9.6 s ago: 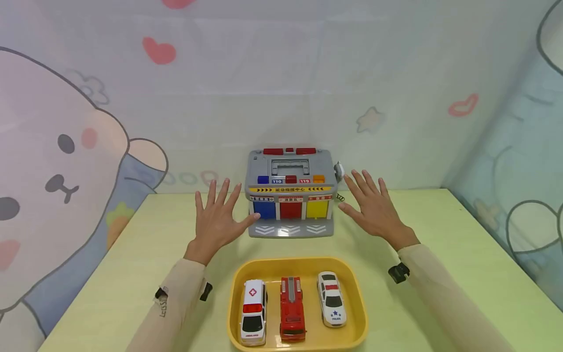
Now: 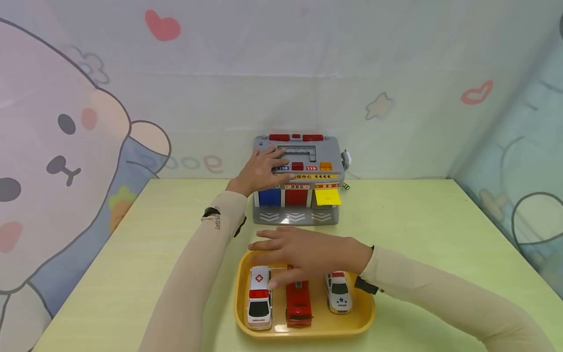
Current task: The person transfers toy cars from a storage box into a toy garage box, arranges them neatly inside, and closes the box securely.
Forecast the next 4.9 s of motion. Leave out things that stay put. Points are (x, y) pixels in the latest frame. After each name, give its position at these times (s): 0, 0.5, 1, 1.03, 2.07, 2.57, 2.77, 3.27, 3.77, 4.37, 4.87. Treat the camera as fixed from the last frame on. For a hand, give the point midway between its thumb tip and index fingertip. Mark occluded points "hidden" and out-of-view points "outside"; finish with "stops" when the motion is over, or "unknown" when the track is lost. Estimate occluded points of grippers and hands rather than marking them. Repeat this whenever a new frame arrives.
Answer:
right hand: (258, 269) (252, 290) (252, 296) (252, 296) (253, 304) (256, 306) (256, 308) (255, 308) (255, 307) (256, 306) (257, 302)

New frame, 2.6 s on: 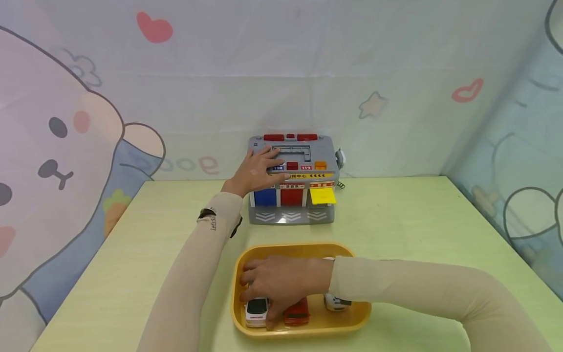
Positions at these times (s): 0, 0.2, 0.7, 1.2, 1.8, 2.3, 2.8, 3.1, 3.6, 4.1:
white toy ambulance: (257, 301) (257, 301) (256, 302) (255, 300) (256, 298) (258, 292) (266, 279) (273, 272) (286, 260) (297, 249)
right hand: (252, 306) (253, 308) (251, 308) (251, 307) (252, 306) (253, 302) (260, 289) (266, 282) (279, 268) (289, 256)

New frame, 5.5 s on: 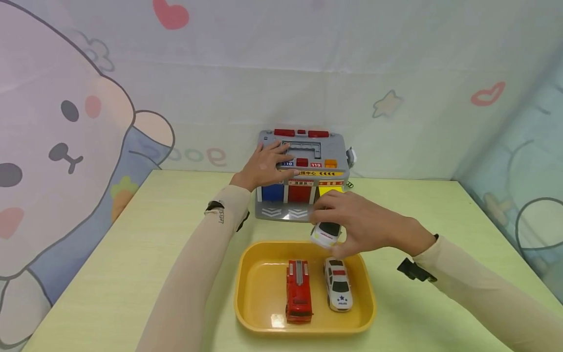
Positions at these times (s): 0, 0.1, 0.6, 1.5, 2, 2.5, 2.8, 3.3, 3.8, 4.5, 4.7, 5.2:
white toy ambulance: (327, 229) (331, 228) (348, 222) (357, 223) (344, 228) (334, 228) (330, 227) (325, 223) (323, 221) (325, 218) (324, 214) (323, 211)
right hand: (316, 234) (319, 233) (336, 226) (344, 225) (330, 232) (320, 232) (315, 232) (314, 227) (314, 224) (316, 222) (318, 219) (321, 217)

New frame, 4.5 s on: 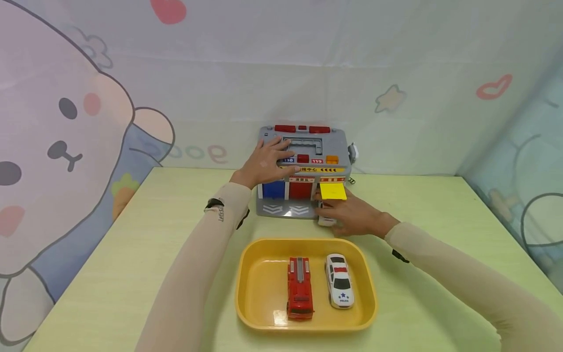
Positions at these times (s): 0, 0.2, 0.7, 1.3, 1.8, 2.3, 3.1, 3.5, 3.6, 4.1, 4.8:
white toy ambulance: (326, 215) (326, 211) (325, 208) (323, 208) (323, 206) (323, 202) hidden hidden hidden hidden hidden
right hand: (318, 220) (319, 216) (322, 215) (323, 220) (323, 218) (322, 214) (318, 208) (322, 209) (325, 210) (346, 206) (330, 210)

